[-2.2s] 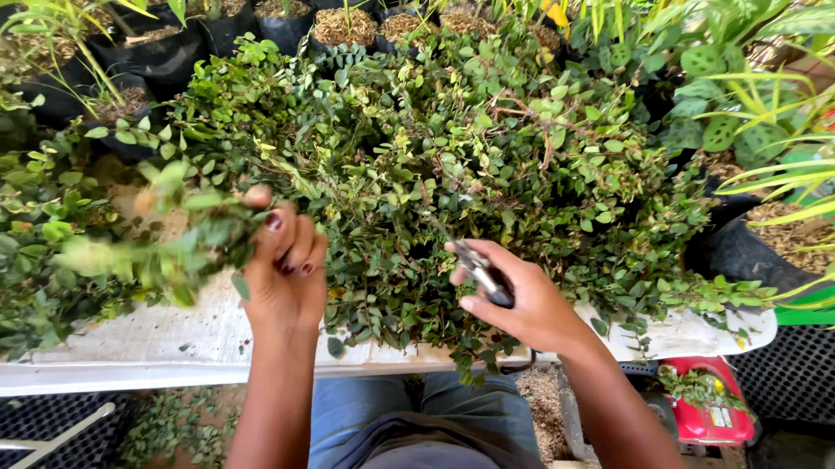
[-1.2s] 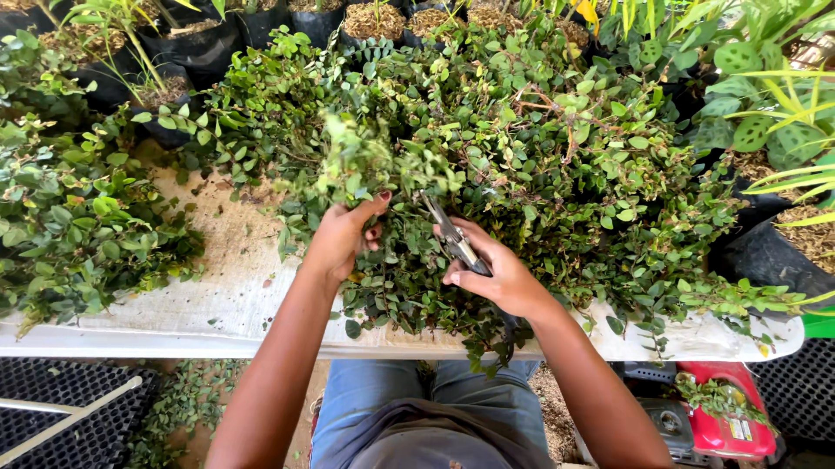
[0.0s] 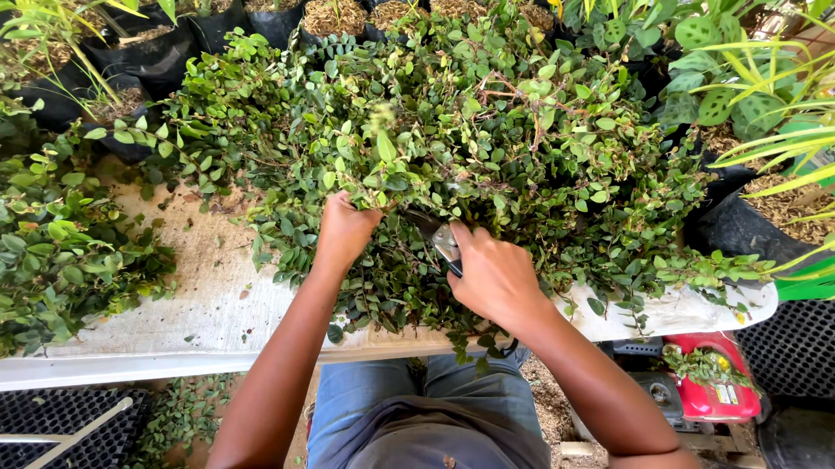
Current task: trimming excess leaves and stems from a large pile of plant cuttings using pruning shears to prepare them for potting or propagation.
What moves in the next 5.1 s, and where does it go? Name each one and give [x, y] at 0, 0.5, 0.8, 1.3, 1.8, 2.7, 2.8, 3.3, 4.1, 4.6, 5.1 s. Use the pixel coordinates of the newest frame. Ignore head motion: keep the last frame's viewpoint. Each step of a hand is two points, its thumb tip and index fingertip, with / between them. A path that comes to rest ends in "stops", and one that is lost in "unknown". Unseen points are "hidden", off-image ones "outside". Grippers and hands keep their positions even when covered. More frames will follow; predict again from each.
black-handled pruning shears: [444, 242] [436, 244] [440, 240] [465, 246] [428, 251] [453, 298] [458, 302] [494, 280] [418, 258] [513, 246] [492, 293]
bunch of leafy cuttings: [365, 165] [346, 166] [334, 165] [264, 152] [261, 155] [332, 239] [334, 244] [314, 243] [239, 287] [307, 233] [320, 205]
left hand: [379, 215]/[376, 213] [386, 191]/[378, 202] [381, 188]/[376, 194] [300, 165]/[304, 188] [301, 182]/[312, 198] [371, 257]/[383, 254] [376, 263]/[384, 262] [370, 239]/[374, 240] [289, 282]/[294, 271] [357, 244]/[380, 226] [370, 196]/[378, 194]
right hand: [456, 270]/[456, 233] [447, 265]/[444, 226] [454, 264]/[446, 220] [465, 276]/[460, 223] [424, 284]/[423, 234] [445, 339]/[416, 288] [437, 342]/[416, 287] [475, 307]/[471, 245] [422, 290]/[411, 243] [501, 282]/[473, 223] [479, 326]/[467, 267]

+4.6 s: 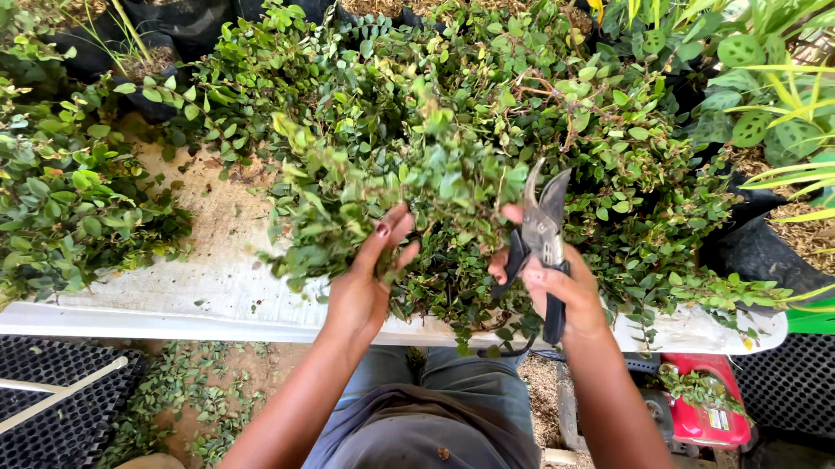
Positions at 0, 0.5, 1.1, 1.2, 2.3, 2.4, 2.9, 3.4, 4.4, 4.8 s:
black-handled pruning shears: [541, 244] [511, 289] [508, 243] [504, 241] [480, 234] [487, 231] [476, 293] [482, 299] [455, 354] [413, 392]
bunch of leafy cuttings: [333, 208] [347, 183] [346, 182] [347, 178] [331, 157] [314, 154] [293, 195] [334, 254] [347, 291] [296, 352]
left hand: [381, 225]/[404, 211] [398, 179]/[404, 179] [405, 187]/[408, 187] [403, 184]/[406, 183] [390, 163]/[389, 163] [371, 154]/[369, 157] [343, 187]/[341, 183] [393, 263]/[393, 259] [409, 302]/[418, 264] [374, 347]/[383, 326]
right hand: [526, 277]/[502, 216] [494, 320]/[488, 261] [520, 274]/[515, 213] [516, 273]/[510, 209] [499, 264]/[485, 207] [504, 260]/[491, 210] [456, 334]/[435, 262] [478, 346]/[440, 278] [437, 390]/[422, 321] [403, 423]/[377, 358]

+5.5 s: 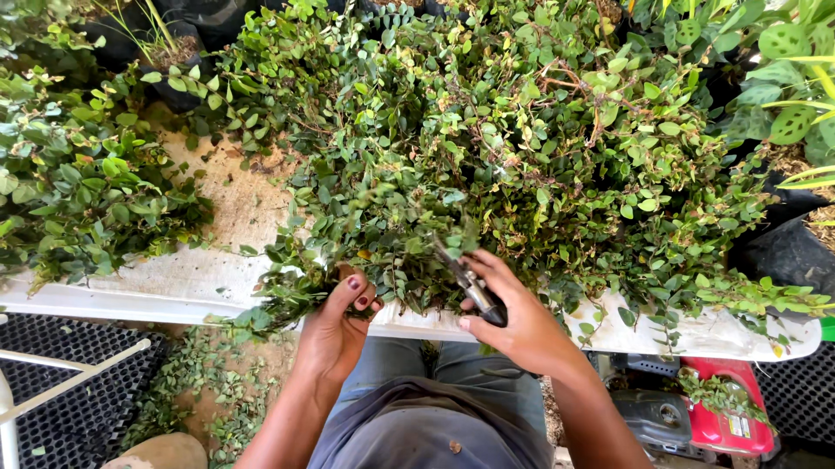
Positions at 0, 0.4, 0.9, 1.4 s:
black-handled pruning shears: [475, 289] [501, 286] [499, 290] [482, 291]
bunch of leafy cuttings: [298, 284] [343, 225] [344, 190] [342, 199]
left hand: [357, 280]/[349, 288] [407, 218]/[427, 209] [409, 195]/[421, 185] [414, 218]/[428, 222]
right hand: [464, 324]/[462, 267] [486, 301]/[499, 244] [496, 308]/[496, 254] [495, 308]/[479, 262]

